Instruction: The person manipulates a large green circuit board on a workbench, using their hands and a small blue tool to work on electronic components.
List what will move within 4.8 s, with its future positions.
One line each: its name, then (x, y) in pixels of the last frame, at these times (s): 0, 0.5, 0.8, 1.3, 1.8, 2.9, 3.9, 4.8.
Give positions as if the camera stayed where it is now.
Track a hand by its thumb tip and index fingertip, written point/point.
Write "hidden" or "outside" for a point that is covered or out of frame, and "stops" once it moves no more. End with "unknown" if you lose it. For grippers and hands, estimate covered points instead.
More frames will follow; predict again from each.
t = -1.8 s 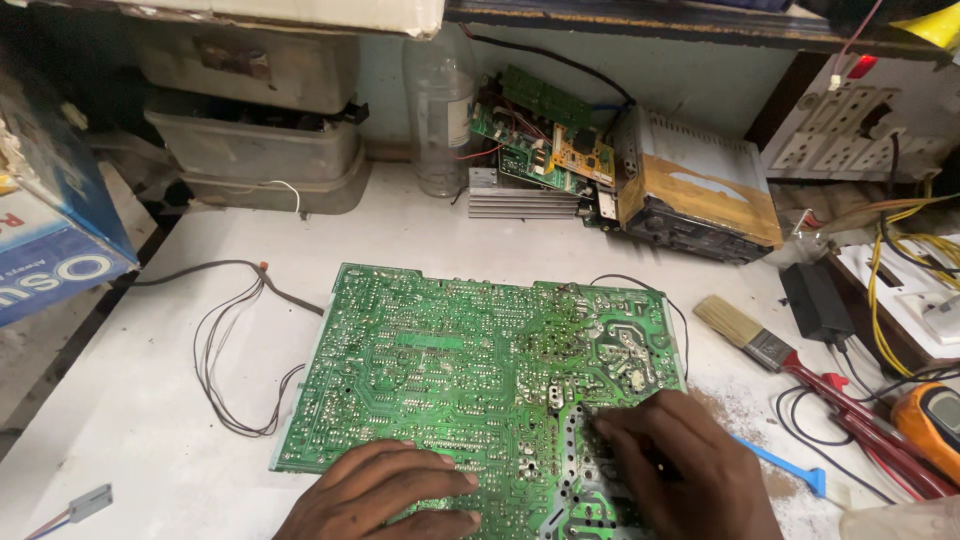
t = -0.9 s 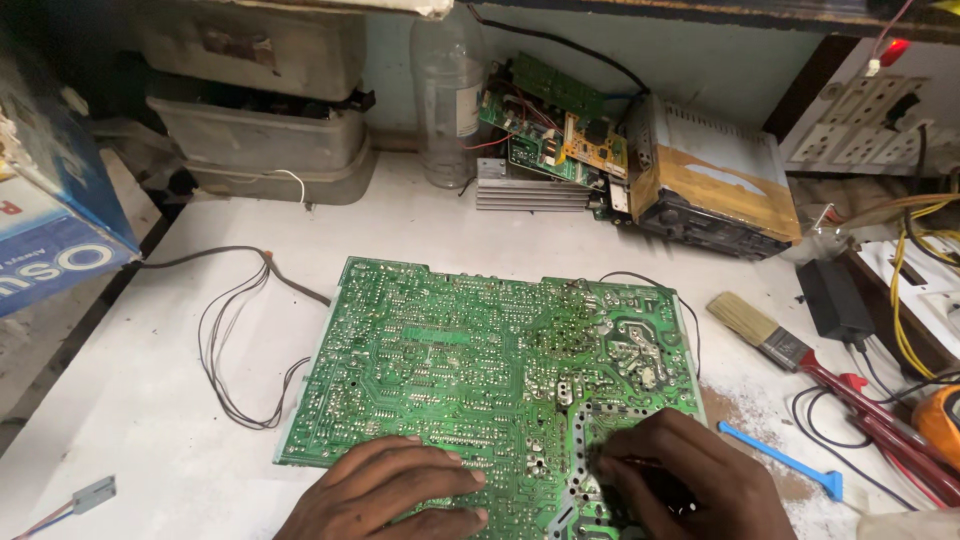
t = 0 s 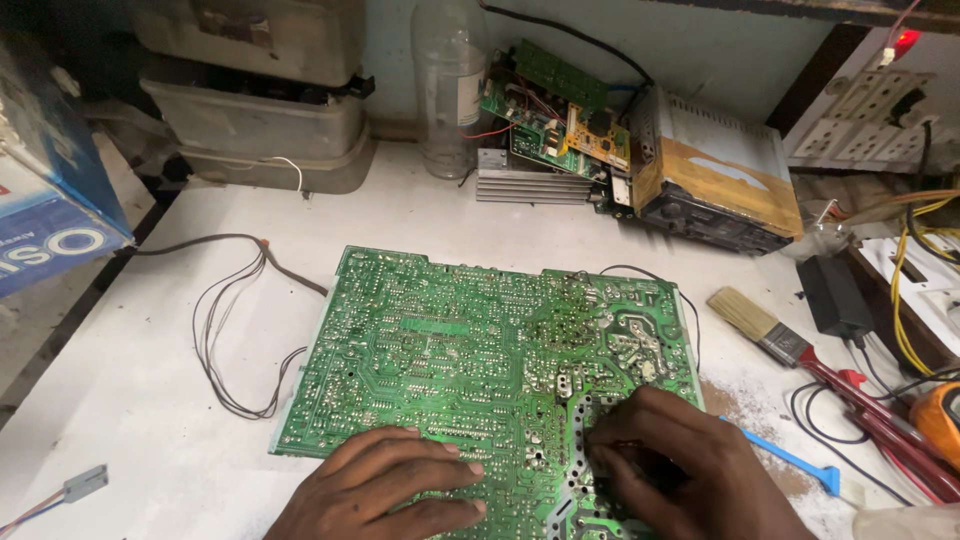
large green circuit board: (497, 402) (497, 402) (497, 402) (497, 402) (497, 402) (497, 399) (494, 401) (499, 428)
left hand: (454, 533)/(469, 510) (450, 525)/(470, 508) (449, 527)/(469, 509) (449, 522)/(471, 505) (449, 523)/(469, 506) (442, 518)/(463, 507) (445, 528)/(459, 515) outside
right hand: (606, 465)/(601, 444) (613, 458)/(601, 441) (617, 466)/(600, 447) (615, 466)/(597, 450) (616, 466)/(601, 448) (612, 462)/(595, 447) (657, 401)/(652, 394) (612, 486)/(605, 467)

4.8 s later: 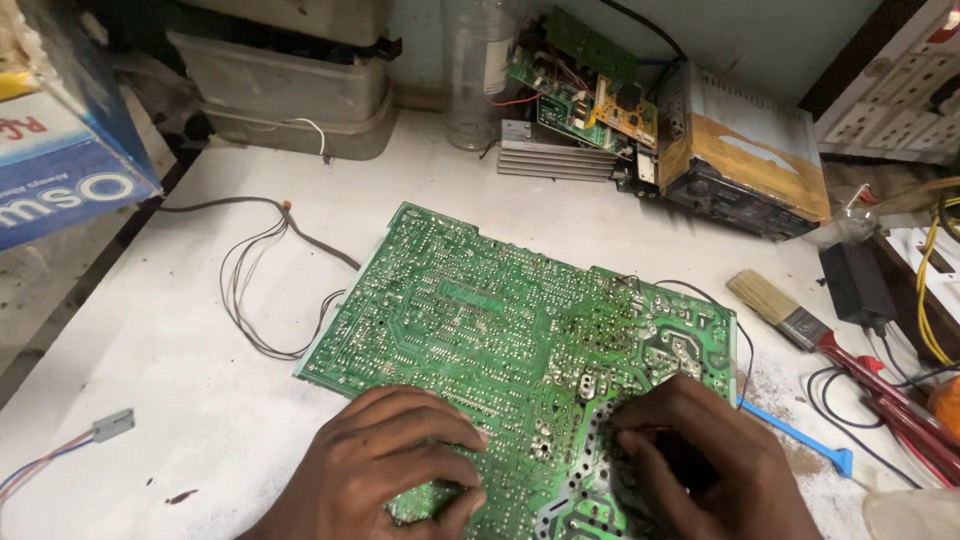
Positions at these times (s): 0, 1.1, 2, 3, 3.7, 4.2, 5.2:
large green circuit board: (518, 381) (519, 351) stops
left hand: (476, 495)/(458, 490) (537, 507)/(496, 419) (477, 471)/(495, 430) stops
right hand: (625, 445)/(620, 426) (744, 431)/(745, 418) (637, 390)/(627, 371) (634, 401)/(625, 376) (631, 398)/(622, 372) stops

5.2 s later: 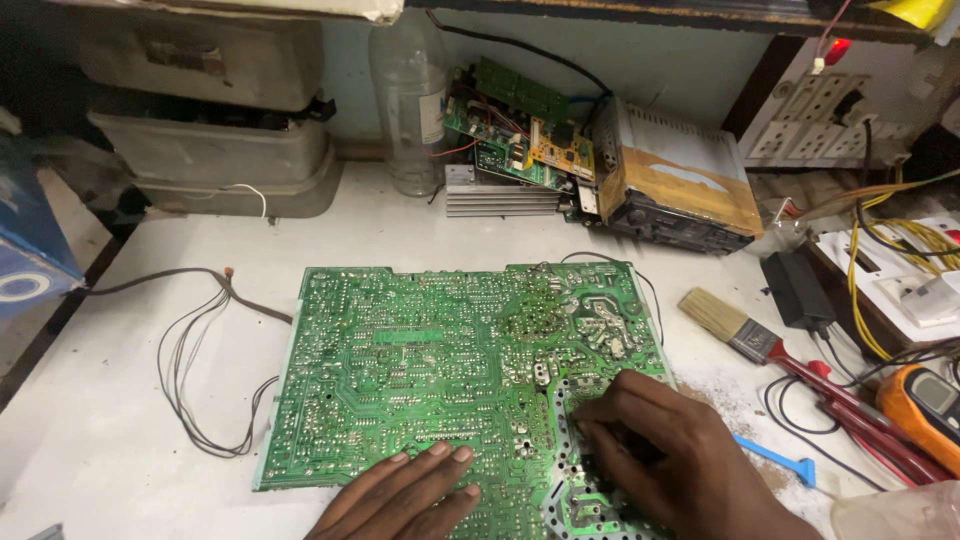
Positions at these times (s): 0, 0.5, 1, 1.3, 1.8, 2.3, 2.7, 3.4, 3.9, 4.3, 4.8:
left hand: (454, 530)/(468, 488) (452, 535)/(468, 485) (454, 535)/(468, 485) (456, 535)/(469, 486) (496, 459)/(472, 401) (515, 431)/(481, 354) (509, 437)/(481, 360) stops

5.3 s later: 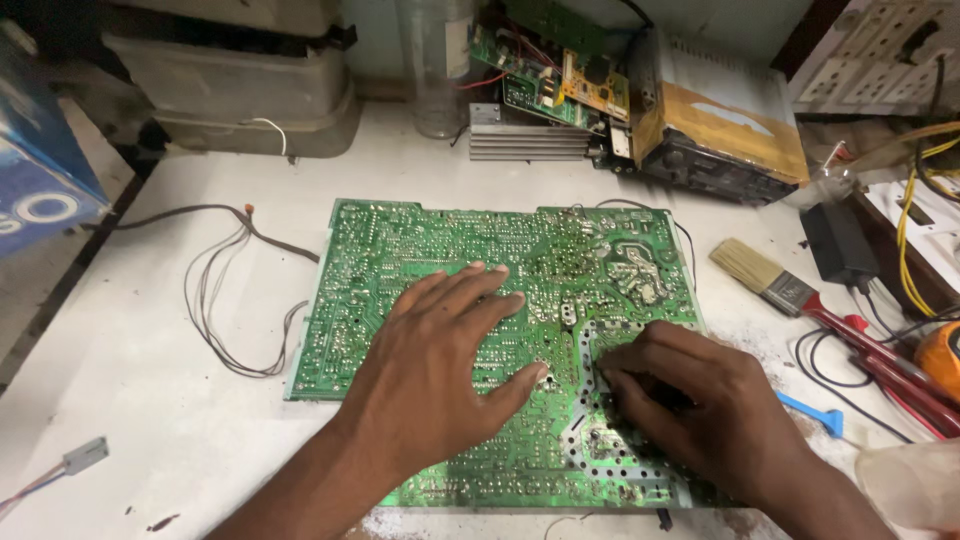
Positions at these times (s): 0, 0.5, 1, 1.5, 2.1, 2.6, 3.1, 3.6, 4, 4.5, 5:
blue plastic pry tool: (806, 409) (806, 409) (806, 409) (806, 409) (806, 409) (806, 409) (806, 409) (806, 409) (806, 409) (774, 399) hidden
right hand: (614, 386)/(605, 363) (623, 378)/(612, 353) (618, 384)/(606, 363) (623, 381)/(606, 357) (620, 380)/(607, 356) (621, 390)/(604, 364) (621, 389)/(604, 365) (705, 337)/(691, 313) (773, 378)/(774, 374) (767, 424)/(769, 411) (705, 369)/(695, 342)

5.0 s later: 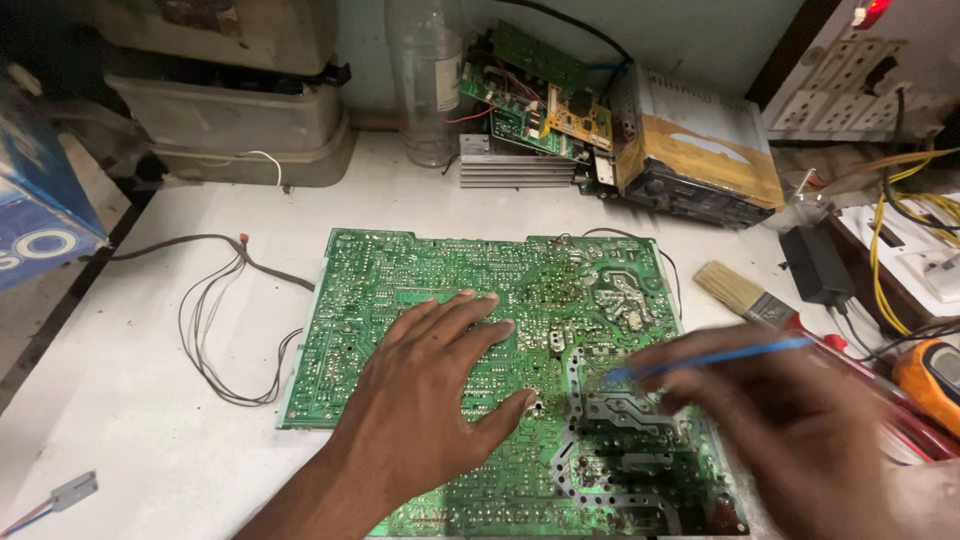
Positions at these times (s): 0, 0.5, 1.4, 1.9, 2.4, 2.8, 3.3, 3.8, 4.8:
blue plastic pry tool: (713, 359) (658, 365) (785, 355) stops
small metal blade: (737, 430) (737, 430) (737, 430) (737, 430) (744, 433) (724, 409) (698, 376) (692, 391) (652, 359)
left hand: (523, 403)/(499, 333) (520, 396)/(499, 326) (525, 394)/(507, 320) (538, 432)/(561, 394) (566, 459)/(579, 381) (546, 434)/(538, 334) (538, 447)/(535, 341) stops
right hand: (686, 388)/(675, 362) (664, 397)/(632, 345) (796, 386)/(807, 373) (746, 428)/(748, 417) (748, 454)/(738, 431) (773, 415)/(766, 390) (718, 403)/(707, 380) (698, 425)/(709, 413) (630, 380)/(621, 324)

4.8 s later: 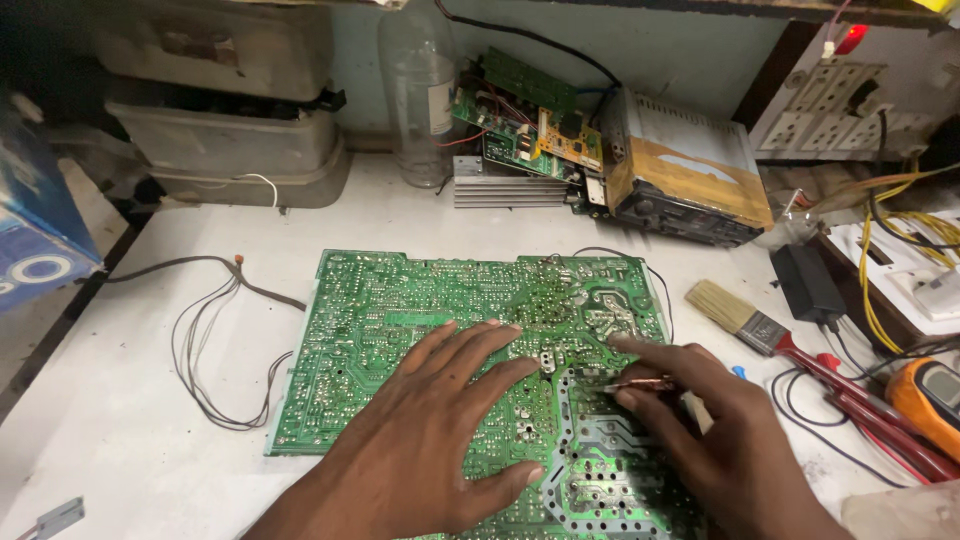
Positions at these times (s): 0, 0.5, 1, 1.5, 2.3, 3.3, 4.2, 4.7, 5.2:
small metal blade: (642, 384) (594, 395) hidden hidden hidden hidden hidden hidden hidden
right hand: (623, 404)/(613, 347) (588, 412)/(588, 394) (582, 422)/(581, 405) (582, 428)/(580, 409) (586, 423)/(581, 402) (580, 421)/(577, 403) (581, 426)/(577, 406) (584, 406)/(579, 388) (586, 431)/(578, 415)

